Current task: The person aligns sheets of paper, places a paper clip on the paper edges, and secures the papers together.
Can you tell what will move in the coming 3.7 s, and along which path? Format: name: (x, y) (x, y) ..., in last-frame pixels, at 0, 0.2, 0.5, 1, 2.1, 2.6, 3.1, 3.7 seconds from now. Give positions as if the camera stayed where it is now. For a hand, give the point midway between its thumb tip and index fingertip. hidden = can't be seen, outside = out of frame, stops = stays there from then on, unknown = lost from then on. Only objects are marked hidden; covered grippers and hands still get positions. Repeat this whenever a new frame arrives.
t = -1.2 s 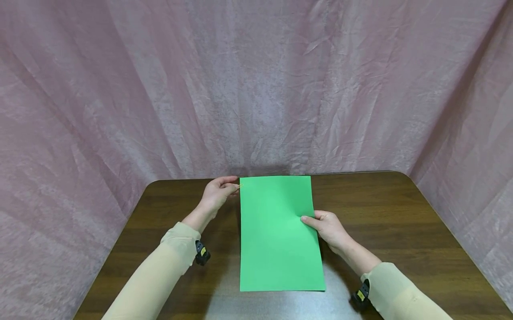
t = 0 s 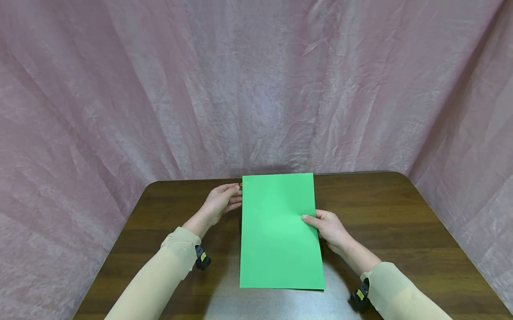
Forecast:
left hand: (237, 186) (242, 195) (250, 212) (253, 226) (256, 224) (249, 227) stops

